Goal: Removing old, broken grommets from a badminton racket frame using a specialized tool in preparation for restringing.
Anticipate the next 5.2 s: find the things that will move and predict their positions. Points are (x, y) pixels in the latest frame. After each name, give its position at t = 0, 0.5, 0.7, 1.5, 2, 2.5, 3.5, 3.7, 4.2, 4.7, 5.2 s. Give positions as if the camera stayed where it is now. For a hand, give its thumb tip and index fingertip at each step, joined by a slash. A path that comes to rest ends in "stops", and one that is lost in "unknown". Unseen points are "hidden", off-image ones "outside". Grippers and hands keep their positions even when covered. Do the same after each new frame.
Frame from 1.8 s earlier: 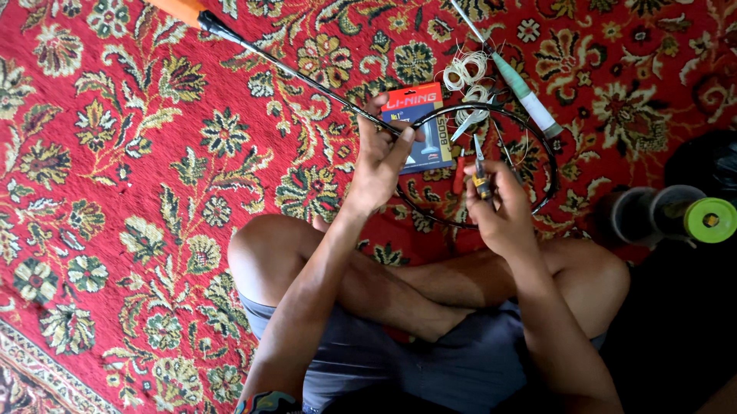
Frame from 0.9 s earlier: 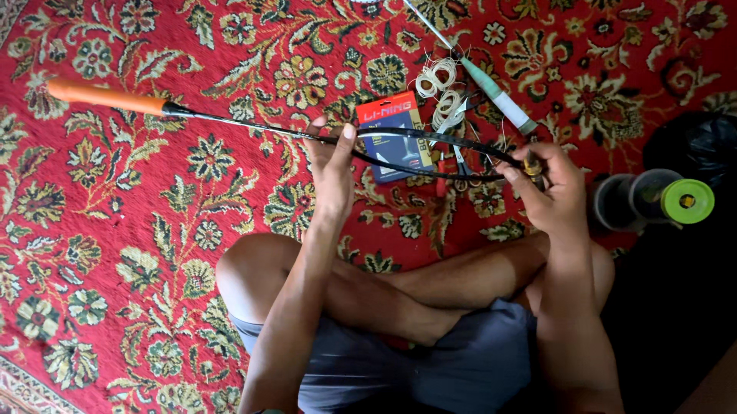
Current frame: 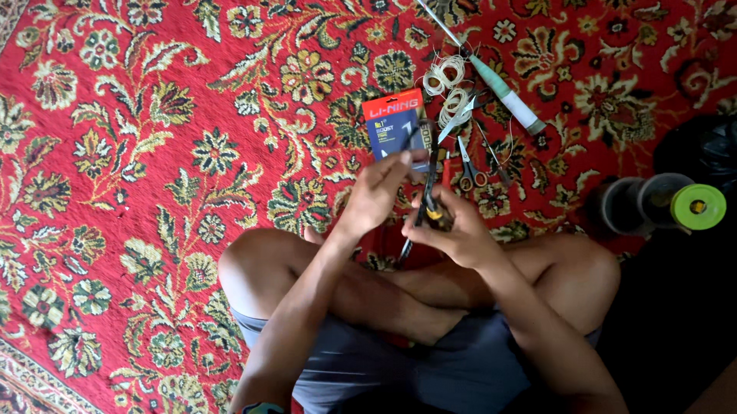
black badminton racket with orange grip: (424, 122) (443, 135) (432, 140) (418, 135) (419, 131) (418, 132) (429, 131) stops
pliers with black and yellow handles: (432, 213) (411, 212) (426, 214) (445, 197) (444, 198) (439, 198) (445, 189) (453, 190) (448, 195) stops
left hand: (409, 159)/(425, 153) (418, 181)/(428, 176) (394, 177)/(407, 177) (409, 205)/(418, 179) (409, 206)/(419, 178) (414, 206)/(424, 179) (411, 203)/(424, 170) stops
right hand: (407, 238)/(411, 205) (381, 221)/(392, 201) (401, 220)/(398, 206) (458, 215)/(442, 180) (453, 216)/(436, 179) (448, 211)/(430, 181) (458, 224)/(427, 183) (453, 210)/(437, 170) (458, 216)/(442, 178) (454, 209)/(439, 176) (451, 213)/(437, 177)

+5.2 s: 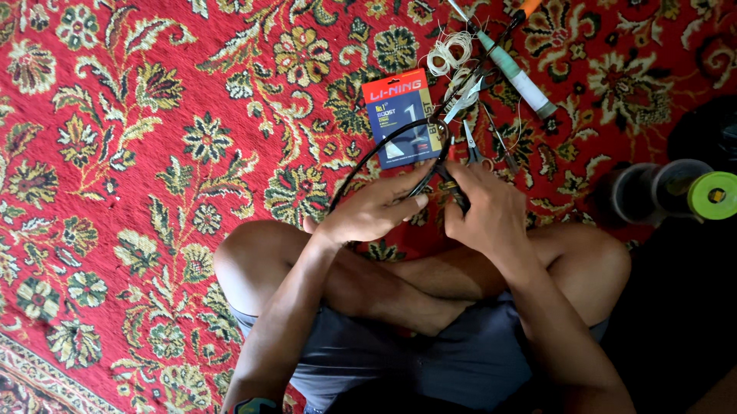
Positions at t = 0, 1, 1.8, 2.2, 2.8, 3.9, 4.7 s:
black badminton racket with orange grip: (433, 117) (434, 112) (432, 114) (433, 113) (455, 126) (427, 103) (424, 104)
right hand: (459, 205)/(445, 167) (470, 208)/(452, 168) (466, 208)/(451, 167) (467, 208)/(452, 171) (482, 225)/(444, 182) (467, 207)/(445, 166) (459, 205)/(443, 168)

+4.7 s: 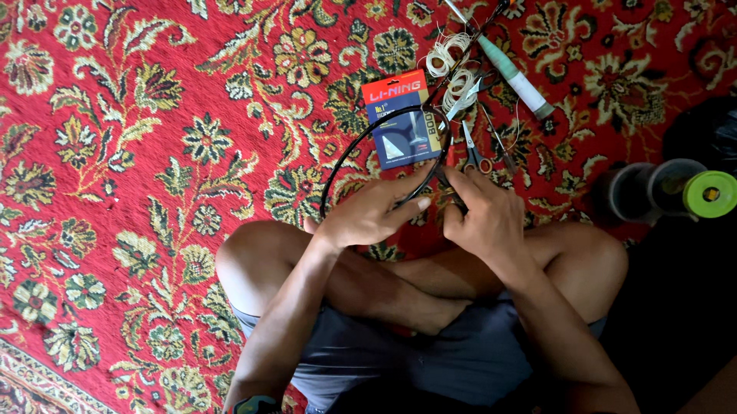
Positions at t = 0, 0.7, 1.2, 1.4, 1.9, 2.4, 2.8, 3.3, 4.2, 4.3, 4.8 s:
black badminton racket with orange grip: (425, 105) (429, 108) (429, 104) (432, 104) (433, 104) (437, 104) (436, 104) (445, 104) (453, 101) stops
pliers with black and yellow handles: (451, 190) (456, 186) (466, 179) (465, 187) (459, 193) (460, 193) (460, 193) (465, 193) (477, 178) (482, 185) (476, 197)
left hand: (431, 198)/(445, 157) (423, 204)/(436, 159) (418, 200)/(435, 159) (423, 200)/(441, 158) (425, 205)/(445, 164) (427, 204)/(446, 165) (429, 203)/(447, 165) (434, 206)/(460, 165) (424, 212)/(447, 165) (424, 209)/(448, 164) (431, 218)/(454, 171)
right hand: (459, 204)/(444, 168) (450, 199)/(439, 165) (460, 211)/(445, 167) (469, 207)/(460, 168) (473, 212)/(452, 169) (468, 207)/(450, 173) (469, 212)/(452, 170) (462, 208)/(447, 174) (471, 213)/(452, 165) (480, 210)/(468, 156) (488, 217)/(470, 177)

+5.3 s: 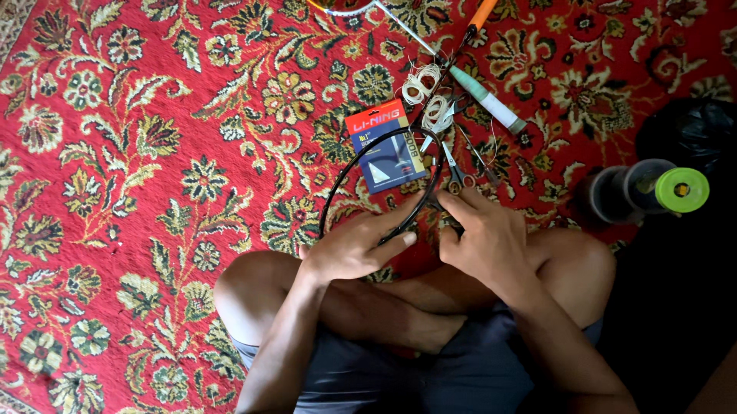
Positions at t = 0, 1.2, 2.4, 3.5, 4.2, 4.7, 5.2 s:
black badminton racket with orange grip: (415, 127) (422, 125) (412, 128) (415, 128) (402, 116) stops
pliers with black and yellow handles: (447, 216) (460, 200) (445, 218) (449, 203) (447, 207) (443, 213) (439, 211)
left hand: (412, 237)/(429, 191) (404, 236)/(419, 185) (406, 236)/(427, 191) (390, 213)/(397, 169) (405, 224)/(415, 183) stops

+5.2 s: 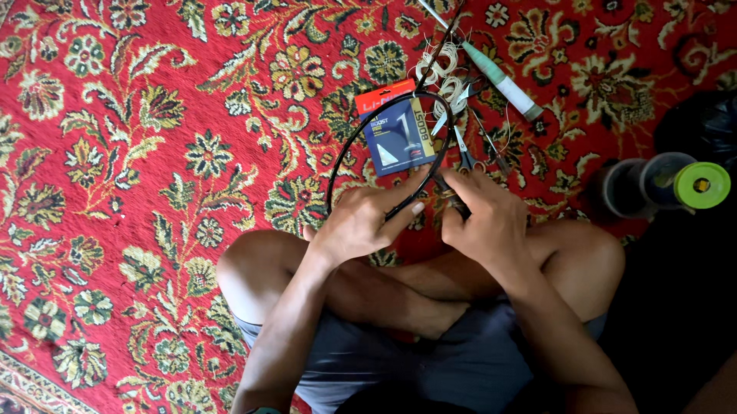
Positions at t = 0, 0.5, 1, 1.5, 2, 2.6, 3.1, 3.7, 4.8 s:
pliers with black and yellow handles: (451, 195) (461, 192) (469, 191) (463, 193) (464, 200) (460, 197) (460, 194) (463, 201) (462, 201)
left hand: (415, 207)/(432, 167) (417, 213)/(436, 167) (417, 215)/(438, 167) (416, 215)/(435, 170) (421, 216)/(444, 178) (415, 213)/(437, 171) (417, 214)/(438, 170) (418, 214)/(440, 171) (426, 214)/(444, 169)
right hand: (462, 209)/(439, 172) (460, 207)/(442, 177) (486, 230)/(446, 186) (474, 208)/(453, 170) (475, 217)/(456, 176) (474, 208)/(451, 166) (463, 225)/(438, 192) (472, 215)/(454, 179) (465, 214)/(447, 188)

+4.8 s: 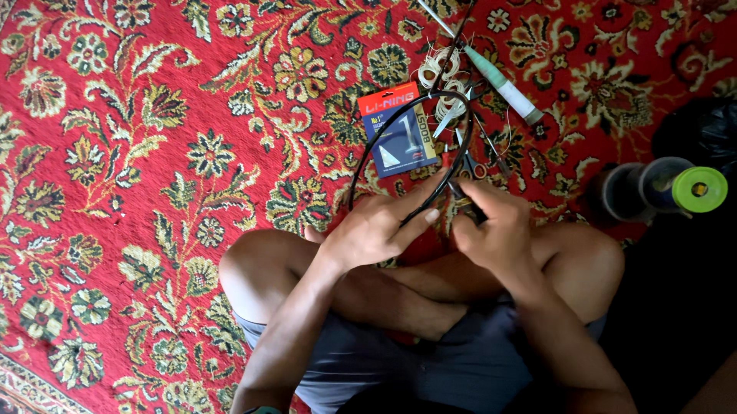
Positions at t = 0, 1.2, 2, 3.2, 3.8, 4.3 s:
black badminton racket with orange grip: (434, 91) (420, 80) stops
left hand: (431, 214)/(450, 169) (420, 212)/(433, 163) (426, 211)/(446, 167) (423, 209)/(443, 171) stops
right hand: (468, 215)/(451, 189) (488, 215)/(463, 176) (475, 219)/(452, 173) (464, 212)/(447, 177) (466, 213)/(443, 182) (455, 235)/(436, 203)

